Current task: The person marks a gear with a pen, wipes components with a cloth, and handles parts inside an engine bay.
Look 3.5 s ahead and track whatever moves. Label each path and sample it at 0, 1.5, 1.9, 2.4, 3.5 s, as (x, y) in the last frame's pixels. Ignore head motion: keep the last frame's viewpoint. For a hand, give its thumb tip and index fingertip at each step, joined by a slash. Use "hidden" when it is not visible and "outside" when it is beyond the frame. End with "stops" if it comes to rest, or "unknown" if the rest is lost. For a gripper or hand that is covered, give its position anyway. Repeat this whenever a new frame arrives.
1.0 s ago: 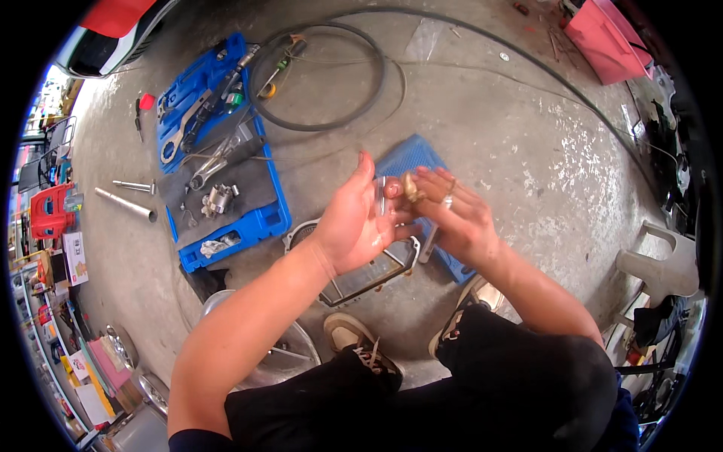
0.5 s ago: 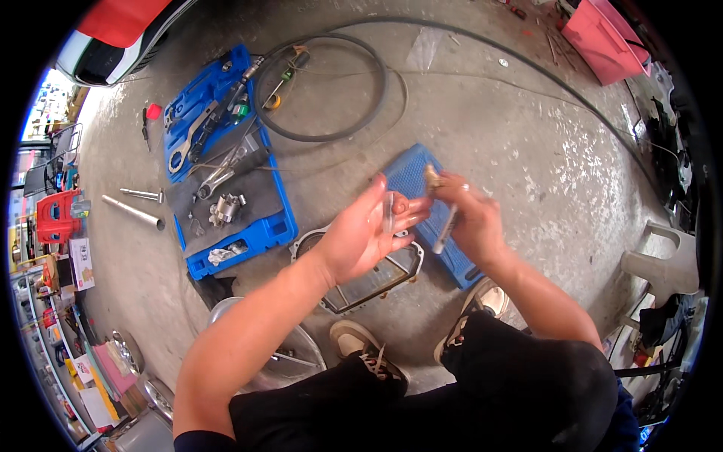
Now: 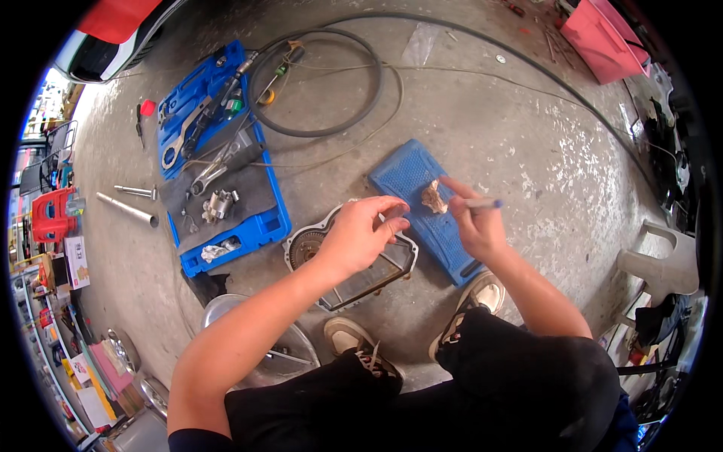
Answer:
white marker pen with blue end: (477, 205) (469, 204) (439, 223) (410, 198) (426, 150)
left hand: (406, 223)/(405, 214) (440, 220)/(442, 218) (421, 215)/(416, 221) (403, 191)/(399, 197) outside
right hand: (448, 202)/(442, 185) (435, 191)/(404, 205) (436, 220)/(454, 206) (431, 187)/(435, 177) (615, 294)/(613, 274)

